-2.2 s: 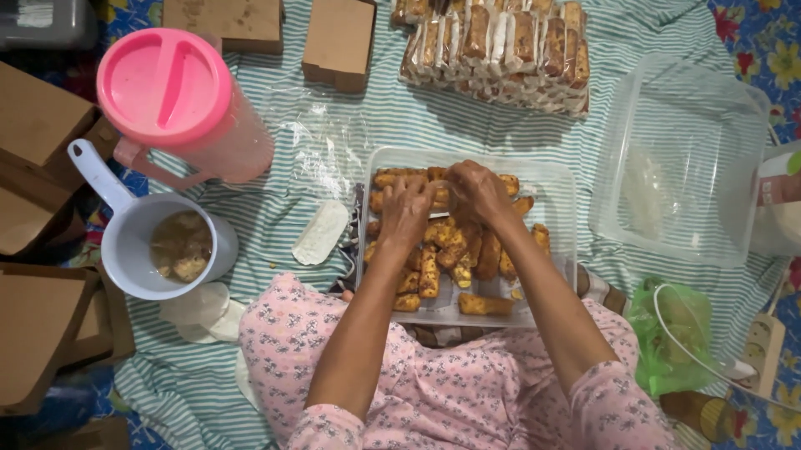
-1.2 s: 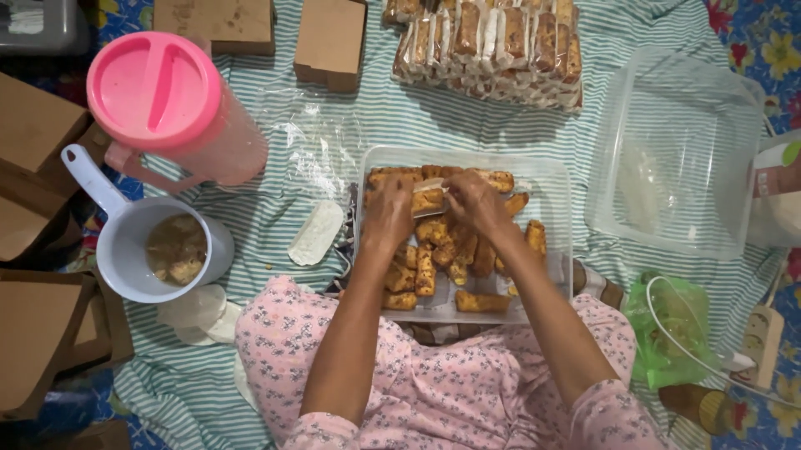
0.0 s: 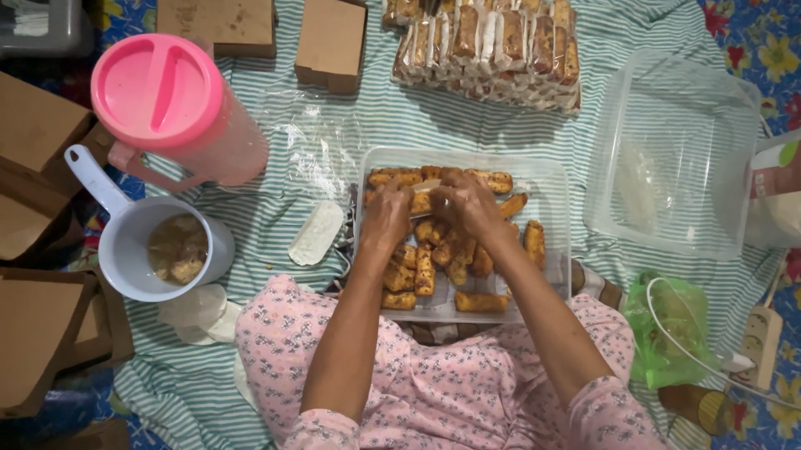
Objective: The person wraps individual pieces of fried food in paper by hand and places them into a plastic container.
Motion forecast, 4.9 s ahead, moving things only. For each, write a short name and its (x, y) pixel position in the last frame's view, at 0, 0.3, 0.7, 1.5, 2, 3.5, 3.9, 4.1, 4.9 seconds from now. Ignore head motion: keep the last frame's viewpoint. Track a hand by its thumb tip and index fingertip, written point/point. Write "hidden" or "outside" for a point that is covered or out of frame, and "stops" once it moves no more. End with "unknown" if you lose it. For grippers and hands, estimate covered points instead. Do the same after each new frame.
white oval paper liner: (317, 233) (317, 233) (317, 233) (317, 233) (312, 219) (448, 269) (455, 266) (456, 268) (467, 261)
left hand: (401, 217)/(406, 206) (402, 213)/(406, 207) (402, 186)/(396, 183) (353, 187)/(348, 159) (303, 210)/(288, 193) (438, 257)/(435, 248) (441, 263)/(440, 250) (442, 268)/(437, 257) (446, 267)/(448, 258)
right hand: (438, 210)/(440, 203) (440, 208)/(439, 202) (460, 224)/(456, 205) (479, 274)/(478, 271) (479, 272)/(480, 275) (479, 268)/(480, 270) (485, 264)/(485, 265) (483, 266)/(483, 266) (493, 266)/(495, 250)

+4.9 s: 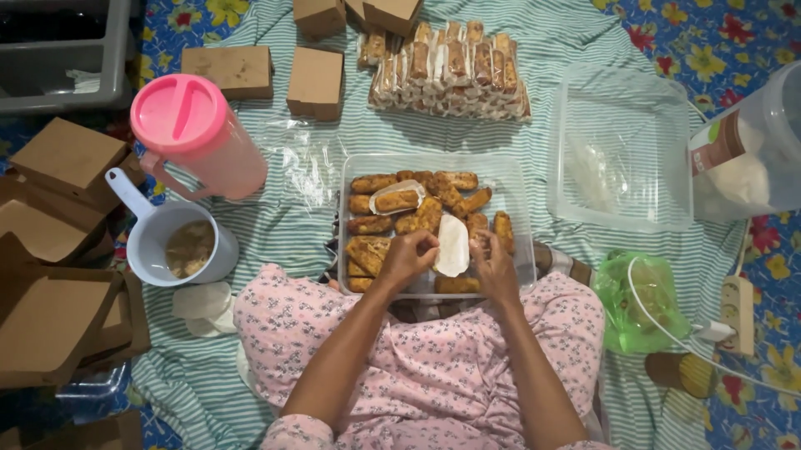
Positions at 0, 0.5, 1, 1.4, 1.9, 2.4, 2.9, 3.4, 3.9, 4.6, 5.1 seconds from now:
fried food stick: (397, 200) (397, 200) (397, 200) (397, 200) (397, 200) (397, 200) (399, 196) (400, 197) (400, 196) (395, 190) (432, 218)
white oval paper liner: (397, 198) (397, 198) (397, 198) (397, 198) (397, 198) (397, 198) (405, 192) (407, 193) (407, 193) (402, 186) (438, 211)
white oval paper liner: (452, 245) (464, 250) (464, 255) (462, 254) (465, 252) (469, 251) (467, 251) (466, 250) (465, 250) (465, 249) (458, 229)
left hand: (437, 256)/(438, 248) (443, 258)/(445, 250) (448, 268)/(442, 248) (445, 265)/(444, 249) (448, 265)/(446, 248) (407, 220)/(404, 211) (397, 214)/(389, 185) (397, 217)/(389, 192) (397, 212)/(395, 192) (391, 204)/(389, 186) (423, 225)/(427, 211)
right hand: (472, 243)/(476, 234) (472, 247)/(470, 254) (471, 249)/(467, 259) (465, 251)/(466, 245) (463, 242)/(463, 246) (468, 240)/(466, 248) (467, 242)/(464, 251) (465, 241)/(462, 251) (464, 241)/(461, 251) (463, 238)/(465, 235) (494, 236)/(489, 222)

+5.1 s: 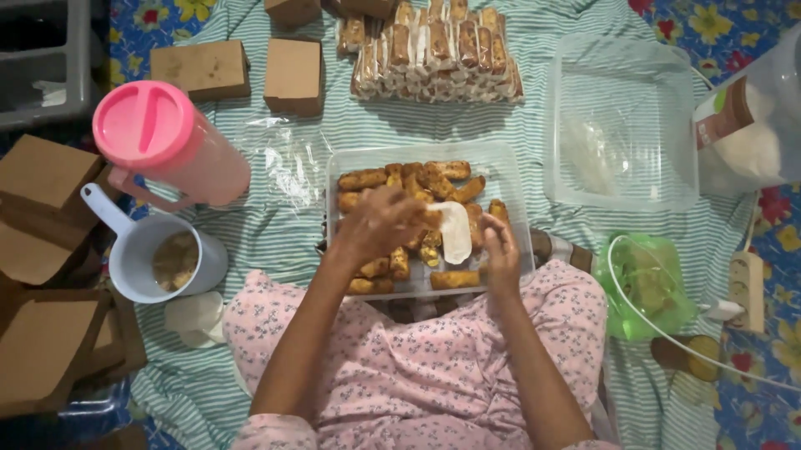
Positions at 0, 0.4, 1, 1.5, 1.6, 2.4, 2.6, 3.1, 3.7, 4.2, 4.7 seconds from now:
fried food stick: (423, 219) (475, 294) (480, 259) (467, 264) (466, 263) (465, 262) (462, 263) (459, 265) (453, 263) (450, 264) (448, 268)
white oval paper liner: (429, 211) (485, 302) (482, 263) (466, 268) (465, 267) (462, 264) (458, 260) (458, 267) stops
left hand: (416, 225)/(419, 210) (469, 306)/(470, 300) (470, 298)/(470, 291) (455, 294)/(451, 289) (454, 293)/(451, 289) (460, 293)/(450, 270) (459, 287)/(452, 270) (465, 289)/(452, 261) (454, 281)/(449, 268) (452, 280)/(449, 271) (449, 279)/(447, 263)
right hand: (490, 233)/(484, 218) (500, 232)/(453, 251) (514, 230)/(483, 222) (500, 239)/(474, 228) (499, 239)/(472, 228) (494, 246)/(471, 234) (488, 247)/(467, 234) (508, 257)/(462, 241) (488, 254)/(465, 241) (468, 261)/(463, 251) (463, 260)/(459, 248)

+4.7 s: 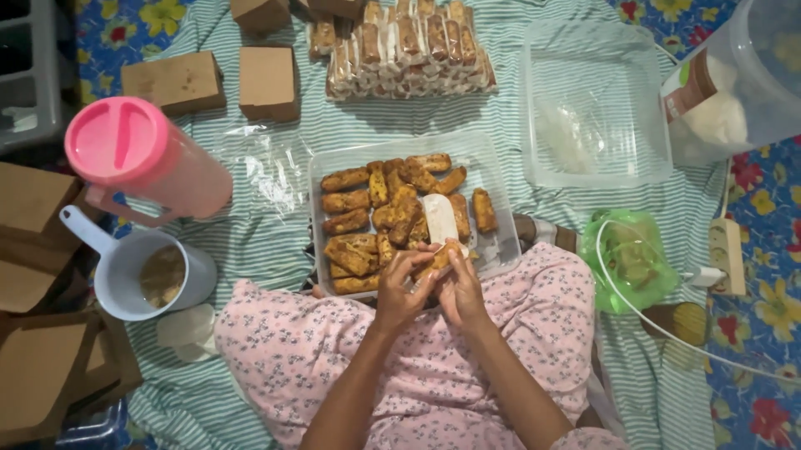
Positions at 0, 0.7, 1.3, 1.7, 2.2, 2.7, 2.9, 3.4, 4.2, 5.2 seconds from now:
fried food stick: (437, 260) (436, 266) (432, 255) (435, 248) (437, 241) (437, 240) (436, 239) (428, 235) (445, 210) (446, 211)
white oval paper liner: (441, 260) (438, 264) (438, 253) (437, 248) (438, 242) (437, 241) (436, 240) (428, 234) (443, 208) (444, 209)
small clear plastic bag: hidden hidden hidden hidden hidden (569, 136) (580, 134) (580, 142) (536, 184) (531, 189)
left hand: (438, 272)/(435, 255) (448, 284)/(435, 254) (435, 268)/(426, 252) (436, 263)/(427, 247) (434, 258)/(429, 243) (434, 259)/(430, 243) (434, 259)/(429, 243) (431, 251)/(420, 237) (449, 221)/(444, 211) (443, 225)/(438, 220)
right hand: (451, 251)/(447, 240) (453, 253)/(448, 243) (468, 239)/(454, 224) (555, 172)/(559, 164) (571, 160)/(576, 148) (586, 149)/(587, 147) (601, 140)/(606, 141) (592, 159)/(592, 161) (546, 212)/(545, 213) (540, 212)/(541, 215)

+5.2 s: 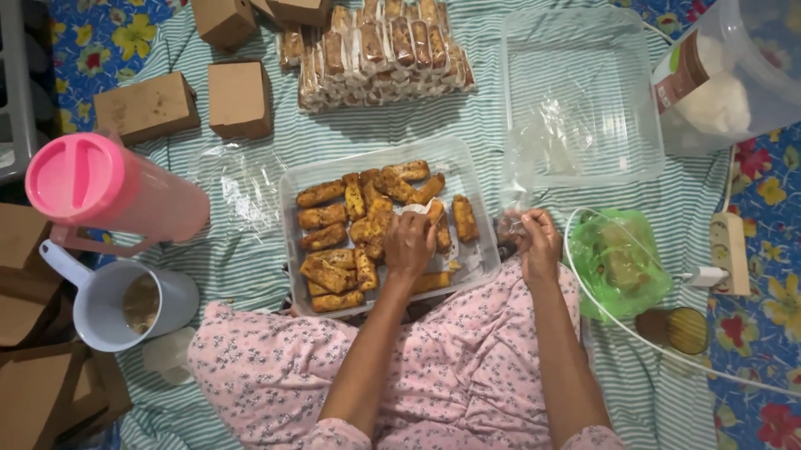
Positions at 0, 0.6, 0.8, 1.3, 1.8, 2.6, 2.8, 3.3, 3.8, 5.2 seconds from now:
small clear plastic bag: (517, 190) (471, 221) (450, 233) (421, 271) (417, 274) (429, 267) (440, 265) (428, 246) (459, 253) (516, 231)
left hand: (431, 229)/(426, 224) (395, 241)/(394, 227) (382, 255)/(376, 234) (387, 268)/(381, 261) (384, 270)/(377, 263) (404, 279)/(399, 259) (410, 287)/(400, 254) (422, 317)/(410, 269) (435, 322)/(432, 274) (436, 225)/(416, 192)
right hand: (527, 214)/(528, 217) (507, 241)/(505, 237) (494, 257)/(490, 248) (460, 280)/(458, 276) (454, 284)/(450, 277) (457, 266)/(461, 275) (477, 255)/(477, 261) (482, 256)/(443, 252) (460, 242)/(446, 220) (518, 228)/(509, 209)

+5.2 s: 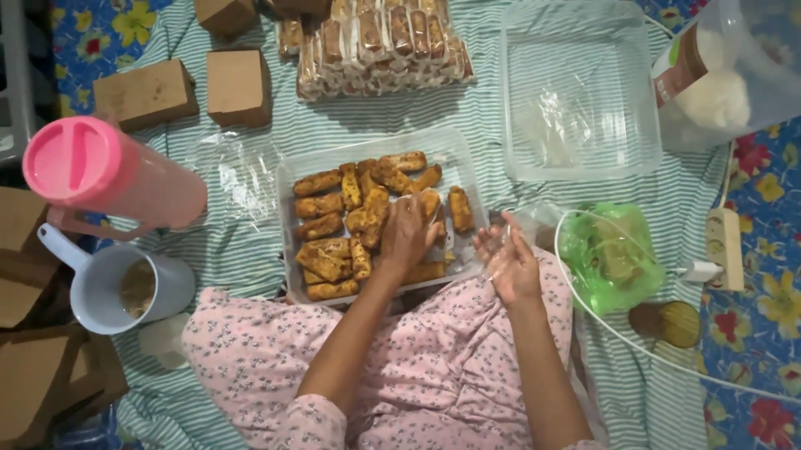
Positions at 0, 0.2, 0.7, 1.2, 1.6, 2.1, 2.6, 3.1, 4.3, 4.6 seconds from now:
fried food stick: (427, 206) (430, 206) (432, 203) (428, 204) (424, 204) (424, 204) (426, 205) (426, 204) (419, 216) (391, 223)
white oval paper liner: (424, 206) (427, 206) (427, 199) (426, 202) (426, 206) (427, 206) (429, 207) (430, 207) (426, 225) (397, 235)
white oval paper liner: hidden hidden hidden hidden (413, 244) (413, 242) (414, 244) (415, 244) (435, 258) (430, 256)
small clear plastic bag: (517, 235) (516, 234) (515, 234) (513, 233) (509, 234) (510, 233) (511, 235) (512, 234) (488, 225) (494, 224)
left hand: (437, 227)/(417, 194) (436, 225)/(419, 194) (431, 218)/(433, 207) (426, 220)/(433, 197) (423, 225)/(433, 197) (418, 227)/(429, 198) (419, 226)/(431, 198) (420, 226)/(431, 197) (428, 231)/(421, 189) (405, 242)/(394, 197)
right hand: (519, 232)/(510, 213) (513, 232)/(504, 213) (508, 231)/(498, 212) (506, 232)/(496, 214) (504, 233)/(495, 215) (503, 233)/(494, 215) (503, 234)/(494, 215) (508, 232)/(496, 214) (444, 262)/(461, 222) (452, 243)/(468, 217)

